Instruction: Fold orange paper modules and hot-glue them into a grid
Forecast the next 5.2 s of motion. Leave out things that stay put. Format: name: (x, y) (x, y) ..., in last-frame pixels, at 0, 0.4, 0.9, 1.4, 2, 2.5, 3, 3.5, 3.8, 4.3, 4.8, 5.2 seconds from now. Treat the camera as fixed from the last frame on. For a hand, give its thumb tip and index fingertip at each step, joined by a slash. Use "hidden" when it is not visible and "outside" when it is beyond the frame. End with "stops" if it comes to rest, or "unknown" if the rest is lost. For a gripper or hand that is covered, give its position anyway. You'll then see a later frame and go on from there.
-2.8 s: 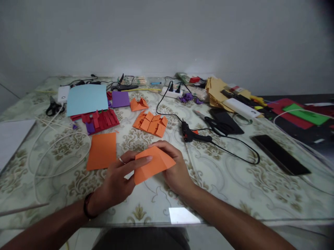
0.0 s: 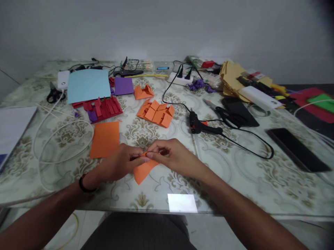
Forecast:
orange paper being folded: (144, 167) (145, 163) (146, 160) (157, 142) (153, 149) (146, 167) (145, 163) (148, 160) (149, 159) (147, 164) (145, 167) (154, 168)
left hand: (148, 159)/(132, 165) (147, 156)/(129, 162) (146, 153)/(135, 161) (142, 148)/(141, 148) (147, 158)/(140, 158) (148, 157)/(148, 155) (142, 147)/(143, 149) (146, 151)/(140, 147) (144, 149)/(145, 154) (143, 150)/(141, 159) (144, 151)/(142, 160) (151, 162)/(142, 164)
right hand: (145, 155)/(149, 160) (151, 150)/(154, 155) (147, 150)/(150, 154) (163, 133)/(165, 138) (156, 141)/(157, 144) (146, 154)/(151, 154) (151, 153)/(145, 151) (148, 152)/(147, 146) (148, 149)/(147, 147) (146, 151)/(146, 150) (146, 151)/(148, 155) (149, 149)/(150, 153)

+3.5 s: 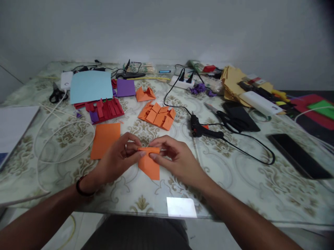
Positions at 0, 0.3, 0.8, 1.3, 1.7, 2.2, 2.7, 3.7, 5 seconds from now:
orange paper being folded: (149, 162) (149, 162) (147, 166) (146, 169) (155, 171) (150, 151) (147, 158) (147, 159) (141, 144)
left hand: (148, 153)/(141, 149) (145, 151)/(146, 156) (144, 152)/(142, 161) (145, 154)/(143, 162) (152, 165)/(143, 166) (150, 163)/(148, 163) (147, 151)/(141, 157) (143, 154)/(145, 147) (137, 139)/(141, 136)
right hand: (149, 154)/(148, 148) (149, 152)/(148, 150) (147, 153)/(147, 152) (147, 153)/(149, 158) (150, 151)/(151, 155) (147, 151)/(152, 153) (148, 151)/(148, 154) (149, 153)/(148, 151) (154, 148)/(153, 138)

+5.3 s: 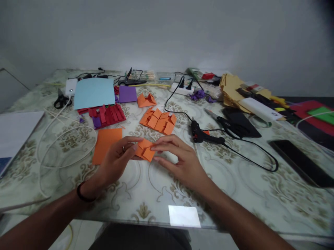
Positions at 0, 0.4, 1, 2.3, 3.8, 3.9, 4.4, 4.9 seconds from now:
orange paper being folded: (145, 149) (148, 149) (150, 151) (152, 152) (151, 158) stops
left hand: (139, 145)/(143, 141) (146, 151)/(146, 148) (148, 153)/(146, 149) (142, 150)/(148, 148) (149, 158)/(141, 156) (150, 158)/(139, 158) (148, 157)/(137, 158) (148, 153)/(139, 145)
right hand: (154, 157)/(150, 152) (155, 152)/(154, 150) (155, 149)/(157, 153) (156, 149)/(158, 150) (151, 154)/(157, 157) (150, 154)/(158, 158) (148, 155)/(161, 155) (148, 154)/(157, 159)

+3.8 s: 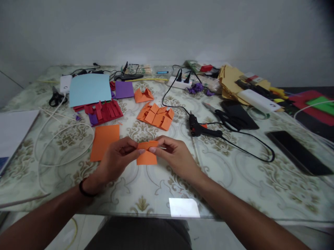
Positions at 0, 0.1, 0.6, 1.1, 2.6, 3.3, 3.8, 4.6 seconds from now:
left hand: (146, 153)/(138, 151) (146, 153)/(136, 153) (145, 152)/(133, 154) (145, 148)/(136, 140) (147, 158)/(141, 153) (144, 151)/(144, 148) (144, 154)/(148, 153) (145, 157)/(149, 157)
right hand: (147, 149)/(153, 151) (146, 149)/(154, 152) (145, 150)/(157, 149) (144, 149)/(154, 153) (143, 155)/(145, 154) (143, 155)/(148, 156) (145, 154)/(145, 154) (146, 156)/(146, 155)

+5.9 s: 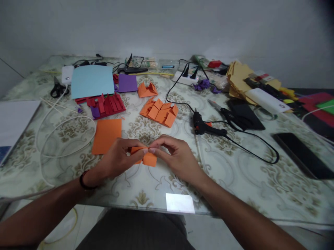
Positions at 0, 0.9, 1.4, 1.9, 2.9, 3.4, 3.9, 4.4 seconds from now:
orange paper being folded: (147, 156) (147, 147) (149, 147) (147, 147) (150, 149) (148, 142) (149, 145) (149, 151)
left hand: (147, 151)/(148, 156) (151, 150)/(144, 152) (153, 148)/(146, 153) (151, 146)/(142, 155) (140, 148)/(149, 145) (143, 147)/(138, 140) (146, 145)/(142, 151) (140, 137)/(147, 136)
right hand: (148, 148)/(149, 150) (146, 149)/(151, 151) (153, 142)/(152, 151) (148, 145)/(154, 154) (160, 145)/(156, 148) (158, 136)/(157, 146) (151, 145)/(156, 150) (157, 149)/(153, 149)

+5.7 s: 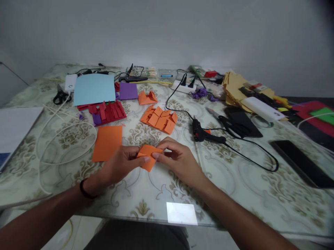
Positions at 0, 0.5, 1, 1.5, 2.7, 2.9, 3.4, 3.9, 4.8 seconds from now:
orange paper being folded: (148, 156) (149, 153) (148, 152) (149, 154) (149, 154) (150, 160) (149, 164) (150, 168) (146, 161)
left hand: (149, 157)/(139, 164) (144, 162)/(143, 155) (144, 153)/(139, 159) (144, 153)/(135, 157) (147, 158)/(147, 153) (146, 154)/(145, 156) (145, 153)/(138, 151) (148, 157)/(148, 167) (145, 152)/(142, 163)
right hand: (151, 153)/(154, 155) (158, 154)/(149, 154) (153, 154)/(153, 156) (154, 152)/(158, 157) (153, 156)/(151, 152) (153, 154)/(152, 155) (151, 155)/(160, 153) (147, 158)/(150, 159) (148, 157)/(157, 168)

